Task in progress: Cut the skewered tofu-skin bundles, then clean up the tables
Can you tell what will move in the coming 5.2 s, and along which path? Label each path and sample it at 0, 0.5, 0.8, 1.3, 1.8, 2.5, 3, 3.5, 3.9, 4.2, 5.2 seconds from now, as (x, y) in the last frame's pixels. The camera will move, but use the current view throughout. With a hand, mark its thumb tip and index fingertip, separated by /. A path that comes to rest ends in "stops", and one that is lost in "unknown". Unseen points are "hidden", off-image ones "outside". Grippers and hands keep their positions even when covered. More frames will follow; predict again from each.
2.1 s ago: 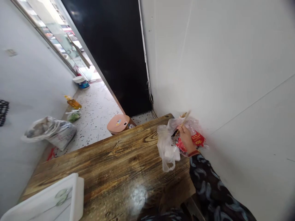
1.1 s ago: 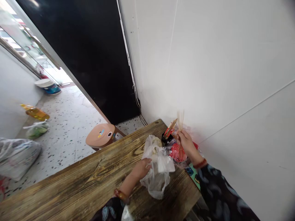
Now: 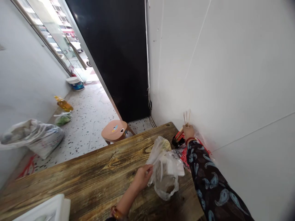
bunch of bamboo skewers: (187, 121) (190, 126) (204, 125) (168, 148) (110, 192) (110, 203) outside outside outside outside outside
left hand: (153, 171)/(155, 171) (150, 168)/(152, 166) (145, 162)/(147, 157) (144, 186)/(149, 184) outside outside outside outside outside outside (65, 219)/outside
right hand: (184, 125)/(186, 126) (187, 128)/(185, 131) (199, 126)/(196, 129) (165, 143)/(161, 146) (118, 211)/(118, 207) outside outside outside outside outside (155, 198)/(156, 202)

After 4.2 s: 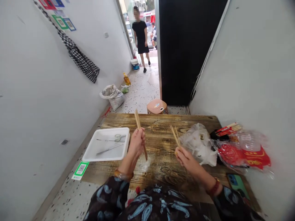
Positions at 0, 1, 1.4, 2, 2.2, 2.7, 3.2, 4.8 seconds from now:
bunch of bamboo skewers: (141, 135) (143, 131) (156, 132) (158, 128) (160, 135) (159, 139) (165, 138) (164, 146)
left hand: (143, 127)/(143, 130) (148, 126)/(148, 132) (160, 132)/(160, 133) (162, 130)/(160, 135) (166, 134)/(162, 138) (166, 138)/(163, 142) (166, 143)/(167, 143) (155, 151)/(159, 140)
right hand: (176, 152)/(177, 158) (188, 154)/(186, 157) (187, 160)/(186, 165) (183, 156)/(183, 161) (180, 147)/(178, 149) (171, 138)/(169, 138) (162, 137)/(161, 137) (165, 135)/(165, 141)

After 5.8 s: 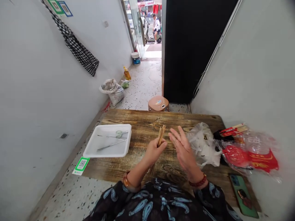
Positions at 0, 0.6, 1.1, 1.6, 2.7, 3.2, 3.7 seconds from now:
left hand: (168, 143)/(166, 145) (170, 142)/(166, 145) (170, 143)/(165, 146) (162, 141)/(164, 148) (165, 141)/(167, 144) (165, 151)/(163, 150) (162, 145)/(162, 146)
right hand: (175, 138)/(178, 127) (177, 136)/(175, 128) (174, 141)/(173, 143) (181, 142)/(177, 133) (175, 153)/(176, 157) (181, 143)/(178, 144) (180, 150)/(174, 145)

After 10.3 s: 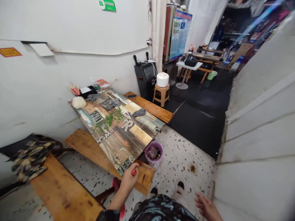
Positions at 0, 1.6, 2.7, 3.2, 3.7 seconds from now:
red broom with wooden handle: (127, 184) (188, 73) (159, 90) (144, 90) (138, 90)
left hand: (137, 170)/(139, 167) (186, 77)/(183, 75) (155, 107)/(155, 112) unknown

